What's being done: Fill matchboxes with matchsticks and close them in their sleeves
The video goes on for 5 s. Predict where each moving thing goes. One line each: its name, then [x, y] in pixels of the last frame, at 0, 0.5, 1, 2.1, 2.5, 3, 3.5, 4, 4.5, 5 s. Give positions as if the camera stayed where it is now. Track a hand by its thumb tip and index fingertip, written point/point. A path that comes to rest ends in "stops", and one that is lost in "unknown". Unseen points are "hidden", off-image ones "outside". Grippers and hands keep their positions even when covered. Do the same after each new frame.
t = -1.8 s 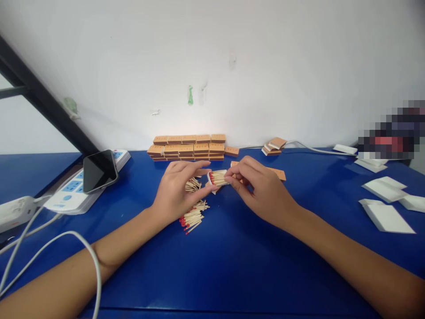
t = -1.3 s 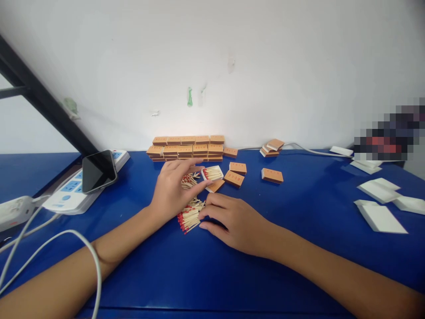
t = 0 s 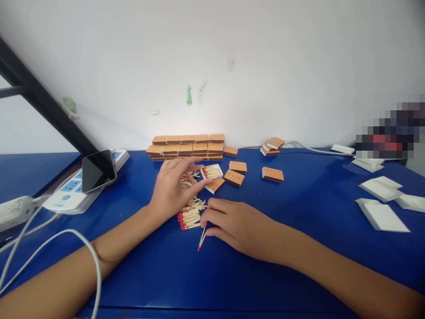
few red-tipped matchsticks: [202, 239] [211, 200] [217, 178] hidden hidden hidden hidden hidden hidden hidden
few red-tipped matchsticks: hidden hidden hidden [191, 235] [193, 235] [217, 178] hidden hidden hidden hidden
left hand: [209, 181]/[203, 160] [209, 181]/[203, 160] [214, 187]/[209, 164] [210, 181]/[204, 160] [210, 182]/[204, 160] [212, 186]/[207, 163] [215, 189]/[209, 164] [209, 181]/[203, 159] stops
right hand: [208, 232]/[206, 232] [220, 194]/[220, 199] [227, 177]/[224, 181] [202, 230]/[205, 233] [201, 228]/[206, 231] [228, 175]/[228, 179] [228, 177]/[225, 181] [208, 220]/[209, 221] [203, 227]/[207, 230] [208, 214]/[209, 216]

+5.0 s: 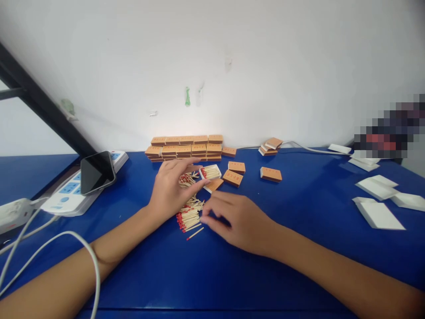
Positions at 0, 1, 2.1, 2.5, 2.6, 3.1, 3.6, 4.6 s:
orange matchbox sleeve: [232, 178] [233, 172] [245, 191] [239, 172] [237, 173] [233, 172] [232, 170] [217, 195]
left hand: [208, 181]/[202, 160] [208, 179]/[200, 159] [208, 180]/[200, 159] [208, 180]/[200, 159] [209, 181]/[200, 159] [208, 177]/[199, 160] [208, 178]/[206, 165] [220, 217]/[217, 178]
right hand: [207, 215]/[208, 217] [237, 179]/[235, 170] [243, 188]/[241, 171] [243, 186]/[246, 175] [241, 184]/[243, 173] [237, 183]/[235, 170] [235, 177]/[232, 165] [222, 201]/[212, 184]

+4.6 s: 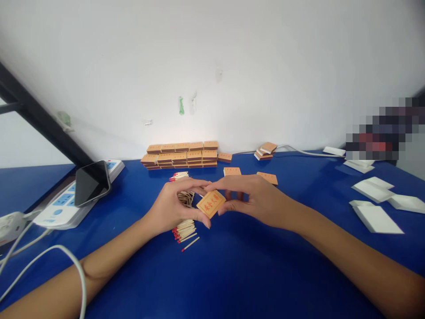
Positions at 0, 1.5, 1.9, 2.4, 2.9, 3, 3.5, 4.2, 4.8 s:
orange matchbox sleeve: [211, 204] [194, 164] [149, 156] stops
white matchbox tray: [379, 218] [379, 218] [379, 218] [379, 218] [379, 218] [379, 218] [379, 218] [326, 195] [285, 162]
white matchbox tray: hidden hidden hidden hidden hidden hidden hidden [314, 197] [286, 169]
left hand: [215, 228]/[212, 187] [188, 174]/[185, 160] [145, 156]/[142, 151] [148, 159]/[142, 148] [153, 155]/[141, 142] [157, 153]/[147, 140] [182, 174]/[186, 166] [190, 182]/[194, 170] [191, 183]/[196, 175]
right hand: [216, 211]/[206, 193] [222, 186]/[218, 185] [222, 184]/[221, 181] [224, 185]/[221, 183] [263, 149]/[260, 151] [273, 144]/[273, 141] [299, 163]/[318, 169] [311, 194]/[314, 191] [276, 164]/[275, 160]

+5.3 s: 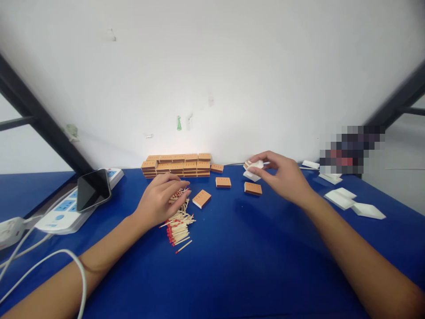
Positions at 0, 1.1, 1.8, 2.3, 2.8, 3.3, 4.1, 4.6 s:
white matchbox tray: [256, 165] [189, 184] [198, 199] [192, 189] [192, 190] [199, 201] [198, 200] [191, 187]
red-tipped matchstick: [184, 246] [183, 248] [201, 202] hidden hidden hidden hidden hidden
red-tipped matchstick: hidden hidden hidden hidden [197, 213] [202, 205] hidden hidden
left hand: [187, 193]/[191, 186] [188, 190]/[187, 179] [199, 208]/[201, 193] [190, 194]/[191, 182] [191, 196]/[191, 184] [200, 209]/[202, 194] [201, 210]/[201, 194] [191, 193]/[188, 181]
right hand: [247, 169]/[250, 164] [187, 245]/[190, 247] [208, 198]/[208, 202] [191, 229]/[188, 222] [207, 209]/[206, 215] [212, 200]/[210, 204] [207, 201]/[204, 201] [195, 226]/[194, 223]

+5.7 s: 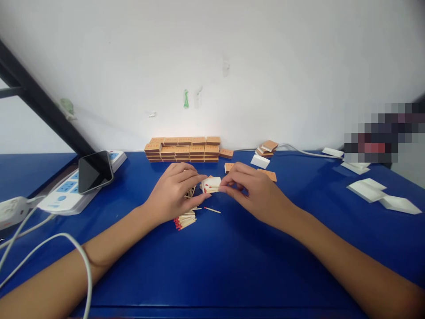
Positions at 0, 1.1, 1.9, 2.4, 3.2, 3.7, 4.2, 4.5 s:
white matchbox tray: [211, 184] [203, 173] [203, 173] [203, 173] [203, 173] [206, 177] [210, 183] [208, 179]
red-tipped matchstick: [212, 210] [208, 215] [187, 233] [187, 231] [187, 231] [203, 197] [210, 186] hidden
left hand: [210, 195]/[209, 179] [202, 181]/[199, 168] [202, 181]/[199, 168] [202, 181]/[198, 168] [201, 180]/[199, 168] [204, 186]/[202, 172] [209, 192]/[208, 177] [205, 187]/[204, 174]
right hand: [223, 186]/[222, 190] [217, 210]/[220, 216] [195, 230]/[197, 235] [196, 226]/[197, 228] [196, 224]/[198, 229] [210, 195]/[211, 198] [220, 184]/[218, 188] [202, 225]/[199, 224]

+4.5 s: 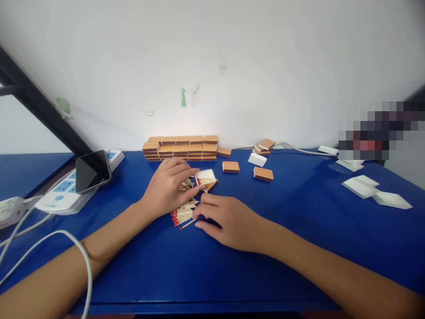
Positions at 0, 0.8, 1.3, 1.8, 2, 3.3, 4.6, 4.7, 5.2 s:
red-tipped matchstick: [188, 224] [186, 225] [204, 190] [210, 187] hidden hidden hidden hidden hidden
few red-tipped matchsticks: hidden hidden hidden hidden hidden [186, 228] [188, 225] [188, 225] [209, 182]
left hand: [203, 185]/[202, 173] [203, 186]/[202, 172] [203, 188]/[202, 173] [209, 195]/[209, 179] [208, 193]/[207, 177] [204, 186]/[202, 172] [205, 185]/[202, 173] [205, 186]/[202, 173] [206, 190]/[204, 176]
right hand: [199, 222]/[197, 222] [193, 223]/[196, 224] [213, 190]/[214, 194] [218, 183]/[220, 186] [215, 184]/[218, 187] [194, 222]/[198, 224] [195, 220]/[196, 223] [195, 220]/[197, 223] [218, 180]/[219, 184]

